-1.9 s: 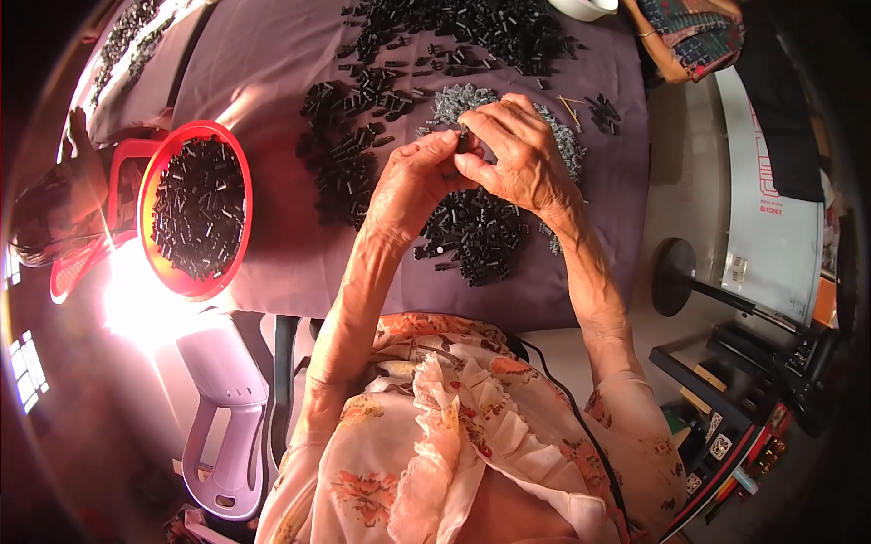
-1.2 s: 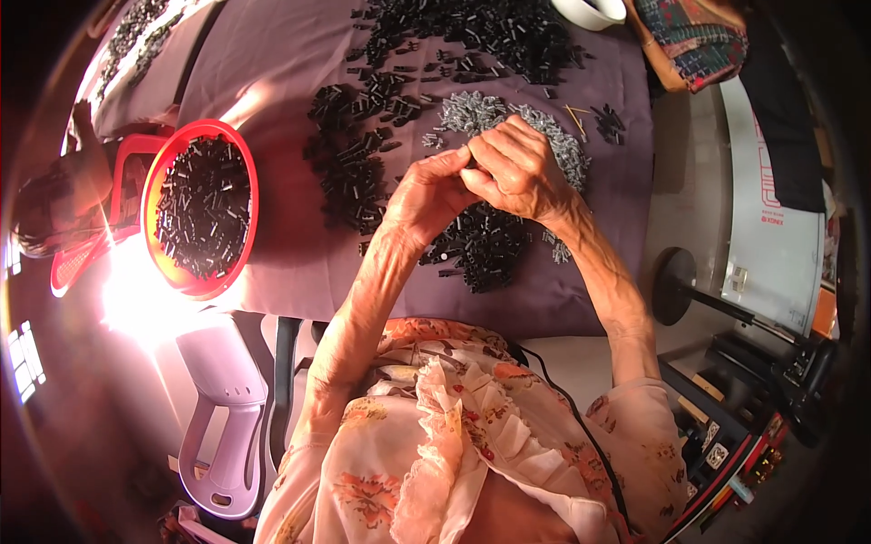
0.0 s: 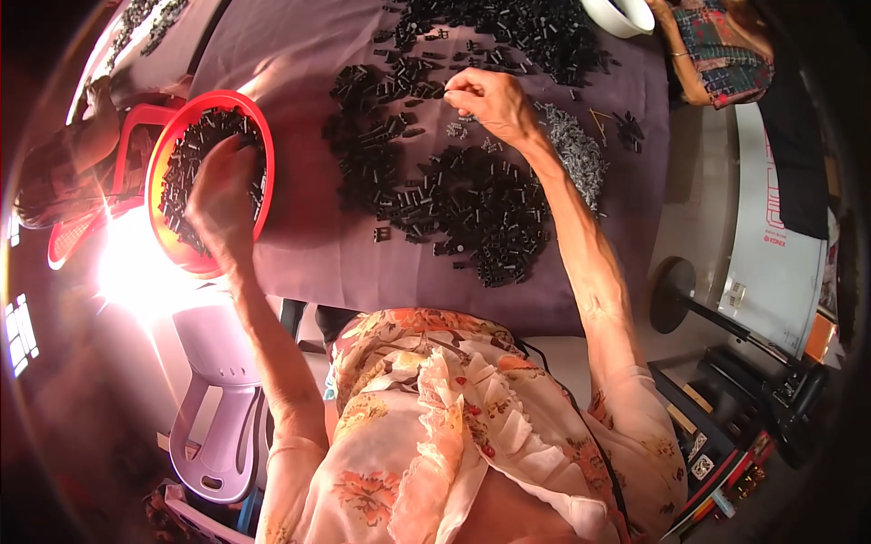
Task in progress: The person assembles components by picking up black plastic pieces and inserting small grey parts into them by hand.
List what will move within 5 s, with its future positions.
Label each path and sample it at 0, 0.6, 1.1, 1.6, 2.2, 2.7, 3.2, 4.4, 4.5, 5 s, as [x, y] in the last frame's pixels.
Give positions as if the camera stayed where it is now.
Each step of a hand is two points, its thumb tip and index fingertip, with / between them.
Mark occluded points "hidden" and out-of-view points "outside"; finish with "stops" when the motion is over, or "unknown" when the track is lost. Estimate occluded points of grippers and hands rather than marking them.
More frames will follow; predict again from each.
small black plastic piece: [444, 92] [441, 108] [448, 132] [477, 146] [468, 149] [433, 127] [450, 125] [483, 143] stops
small black plastic clip: hidden hidden hidden hidden hidden hidden [461, 96] [488, 134] stops
left hand: [248, 153]/[235, 142] [425, 99]/[433, 101] [438, 129]/[445, 115] [475, 160]/[471, 124] [463, 160]/[463, 142] [433, 135]/[434, 122] [447, 131]/[447, 120] [482, 147]/[482, 134] stops
right hand: [445, 97]/[446, 96] [501, 115]/[497, 107] [500, 144]/[506, 143] [489, 139]/[494, 135] [487, 141]/[485, 132] [463, 56]/[474, 65] [466, 90]/[456, 81] [497, 126]/[494, 120] [499, 128]/[494, 121] [498, 135]/[499, 128]

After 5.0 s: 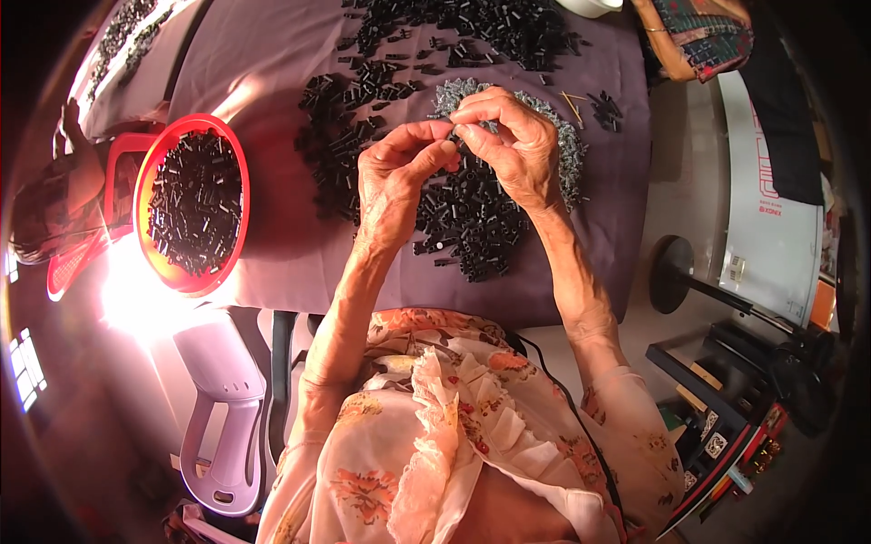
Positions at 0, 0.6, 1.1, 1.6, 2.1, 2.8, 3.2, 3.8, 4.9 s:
small black plastic clip: [455, 131] [451, 119] [446, 114] [448, 122] [451, 133] hidden hidden hidden hidden
left hand: [448, 146]/[450, 131] [445, 137]/[448, 125] [437, 129]/[438, 120] [425, 126]/[443, 126] [434, 132]/[452, 132] [437, 139]/[457, 141] [442, 143]/[460, 145] [216, 168]/[210, 165] [403, 179]/[407, 177]
right hand: [464, 128]/[463, 121] [463, 131]/[457, 108] [454, 139]/[453, 103] [449, 143]/[456, 116] [453, 152]/[458, 121] [458, 154]/[463, 136] [460, 156]/[465, 144] [385, 133]/[384, 126] [454, 126]/[453, 122]

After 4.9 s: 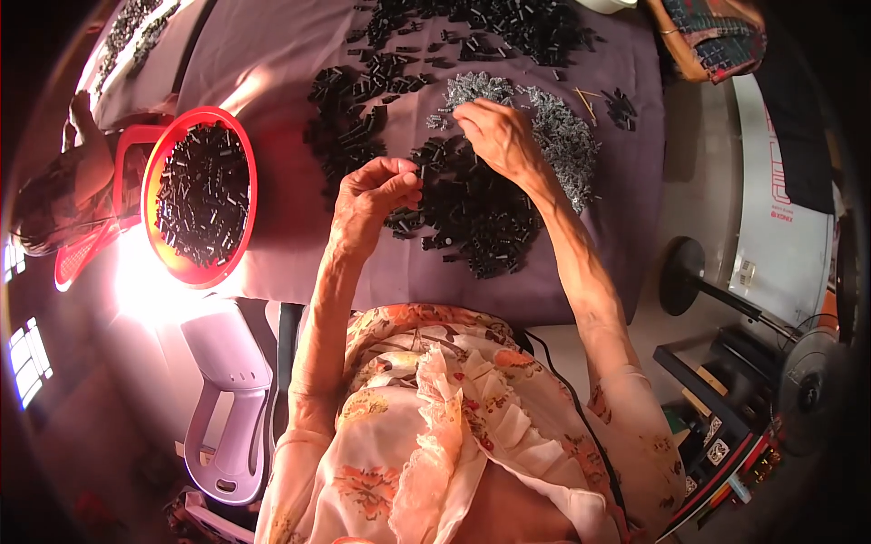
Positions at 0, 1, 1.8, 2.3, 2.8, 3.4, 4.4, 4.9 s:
small black plastic piece: [418, 173] [443, 127] hidden hidden hidden [424, 128] [449, 162] [380, 142]
small grey insert: hidden [450, 121] hidden hidden [429, 143] [432, 126] hidden hidden
left hand: [412, 174]/[416, 172] [435, 122]/[441, 128] [424, 114]/[432, 118] [404, 133]/[414, 95] [426, 130]/[418, 94] [403, 120]/[425, 117] [438, 161]/[447, 160] [372, 142]/[381, 142]
right hand: [464, 121]/[463, 117] [458, 110]/[457, 108] [444, 110]/[443, 105] [445, 135]/[443, 131] [438, 140]/[432, 146] [442, 127]/[440, 125] [456, 158]/[455, 147] [445, 65]/[446, 62]

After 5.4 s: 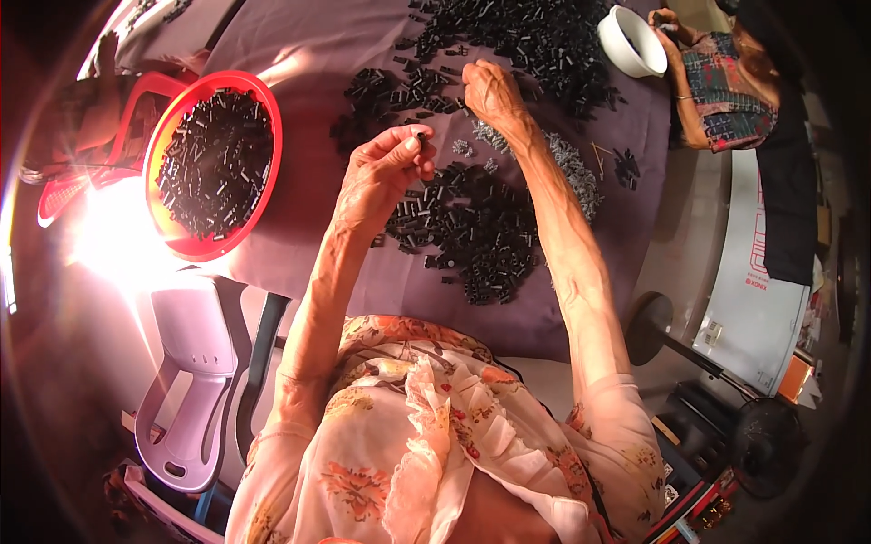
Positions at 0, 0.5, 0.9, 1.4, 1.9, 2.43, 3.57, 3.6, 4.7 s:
small black plastic piece: [421, 140] [449, 121] [462, 131] [468, 140] [467, 137] [472, 129] [478, 153] [478, 152] hidden
small black plastic clip: hidden [463, 109] [469, 118] [473, 132] [473, 129] [476, 121] [480, 145] [480, 144] hidden
left hand: [413, 136]/[427, 134] [443, 124]/[455, 118] [455, 135]/[462, 126] [464, 144]/[467, 138] [466, 139]/[471, 135] [459, 130]/[468, 126] [461, 143]/[480, 146] [461, 143]/[480, 146] [217, 157]/[203, 142]
right hand: [469, 82]/[472, 86] [473, 108]/[464, 102] [482, 125]/[474, 106] [482, 131]/[478, 116] [480, 129]/[479, 115] [473, 146]/[487, 120] [483, 159]/[487, 139] [483, 160]/[487, 139] [458, 104]/[465, 106]

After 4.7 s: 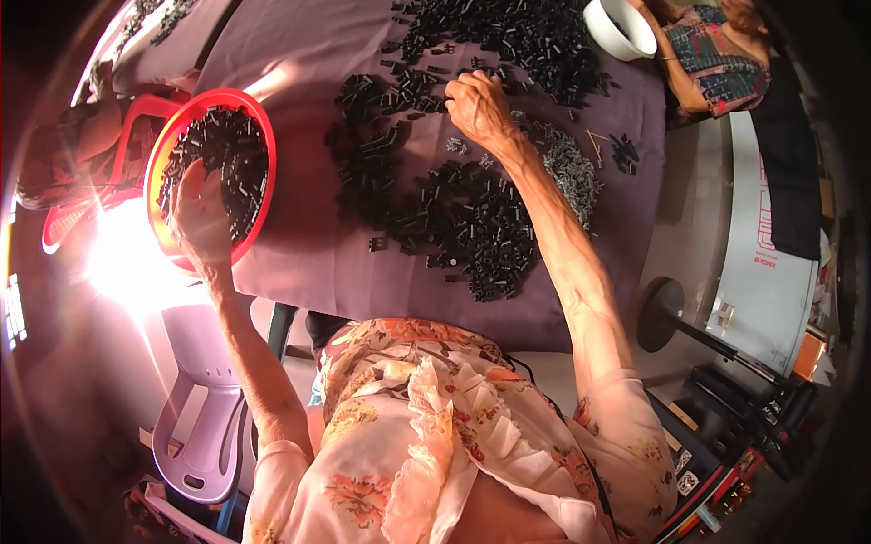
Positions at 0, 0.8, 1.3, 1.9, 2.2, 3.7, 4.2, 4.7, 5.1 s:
small black plastic piece: hidden [433, 152] [429, 144] [456, 163] [453, 160] [397, 139] [445, 124] [465, 130] [466, 135]
small grey insert: hidden hidden [440, 139] [462, 161] [460, 159] hidden hidden hidden hidden
small black plastic clip: hidden hidden hidden hidden hidden hidden [454, 110] [473, 118] [472, 127]
left hand: [215, 172]/[200, 159] [419, 151]/[430, 147] [416, 147]/[424, 135] [452, 168]/[453, 157] [453, 167]/[452, 154] [391, 146]/[397, 136] [435, 131]/[442, 118] [462, 136]/[466, 122] [465, 141]/[467, 129]
right hand: [451, 101]/[458, 103] [464, 119]/[469, 114] [450, 133]/[453, 129] [474, 160]/[475, 157] [475, 157]/[474, 154] [411, 102]/[421, 101] [459, 107]/[459, 100] [477, 121]/[481, 112] [478, 127]/[487, 117]

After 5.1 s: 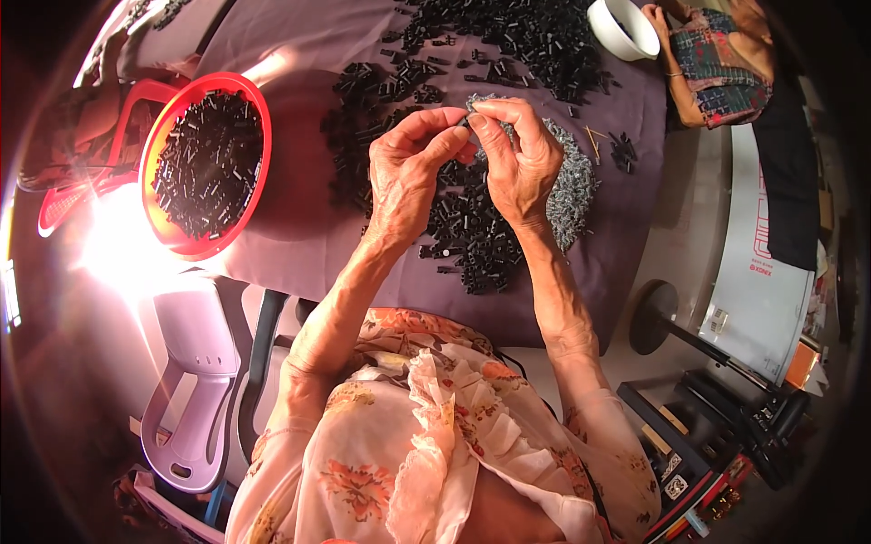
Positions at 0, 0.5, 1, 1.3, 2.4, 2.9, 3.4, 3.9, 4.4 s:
small black plastic piece: [463, 124] [468, 126] [468, 123] [472, 124] [471, 138] [472, 145] [474, 152] hidden hidden
small black plastic clip: [470, 116] [472, 118] [472, 110] [475, 114] [474, 129] [474, 137] hidden hidden hidden
left hand: [462, 130]/[464, 118] [459, 130]/[465, 119] [457, 132]/[463, 123] [462, 129]/[468, 122] [455, 127]/[478, 132] [457, 132]/[480, 138] [459, 140]/[481, 146] [469, 139]/[484, 151] [476, 142]/[487, 154]
right hand: [475, 116]/[485, 106] [480, 131]/[485, 111] [479, 139]/[481, 99] [478, 144]/[477, 100] [470, 151]/[477, 117] [474, 155]/[479, 124] [479, 160]/[483, 141] [479, 159]/[486, 133] [483, 158]/[496, 143]

